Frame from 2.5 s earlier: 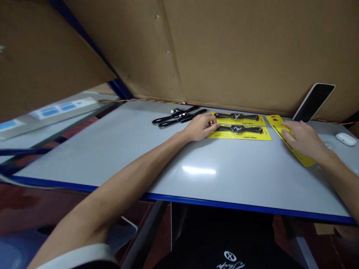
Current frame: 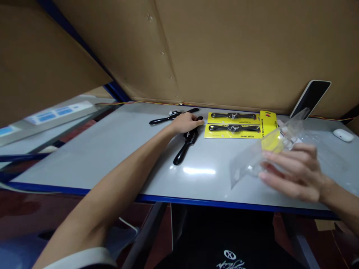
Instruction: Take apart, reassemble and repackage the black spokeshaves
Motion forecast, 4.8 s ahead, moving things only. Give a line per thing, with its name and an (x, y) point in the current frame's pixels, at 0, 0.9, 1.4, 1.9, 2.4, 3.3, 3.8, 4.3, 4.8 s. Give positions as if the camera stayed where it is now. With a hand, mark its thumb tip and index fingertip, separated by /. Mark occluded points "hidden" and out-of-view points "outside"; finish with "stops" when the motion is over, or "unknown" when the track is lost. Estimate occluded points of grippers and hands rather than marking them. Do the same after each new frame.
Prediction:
black spokeshave: (190, 137) (190, 137) (195, 145) (219, 148) (226, 141) (240, 124) (250, 138) (245, 154) (264, 126)
clear plastic blister cover: (268, 152) (245, 147) (243, 133) (246, 153) (238, 159) (238, 159) (238, 159) (252, 179) (260, 173)
left hand: (204, 122)/(194, 127) (202, 120)/(198, 121) (207, 125)/(207, 123) (221, 120)/(213, 119) (219, 113)/(210, 112) (221, 108)/(209, 111) (228, 130)/(226, 136) (235, 151)/(233, 153) (241, 151)/(229, 159)
right hand: (263, 168)/(252, 173) (248, 181)/(256, 169) (262, 155)/(251, 137) (259, 151)/(250, 149) (264, 140)/(258, 140) (263, 137)/(254, 135) (267, 134)/(266, 131) (261, 146)/(259, 145) (279, 124)/(282, 124)

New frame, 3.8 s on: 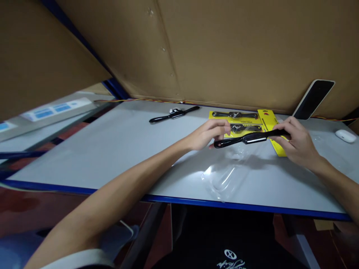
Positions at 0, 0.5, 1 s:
black spokeshave: (253, 138) (247, 154) (268, 126)
clear plastic blister cover: (230, 172) (254, 179) (262, 173)
left hand: (231, 129)/(228, 135) (237, 151)/(235, 153) (242, 151)/(231, 159)
right hand: (270, 134)/(268, 131) (263, 146)/(261, 145) (282, 124)/(285, 124)

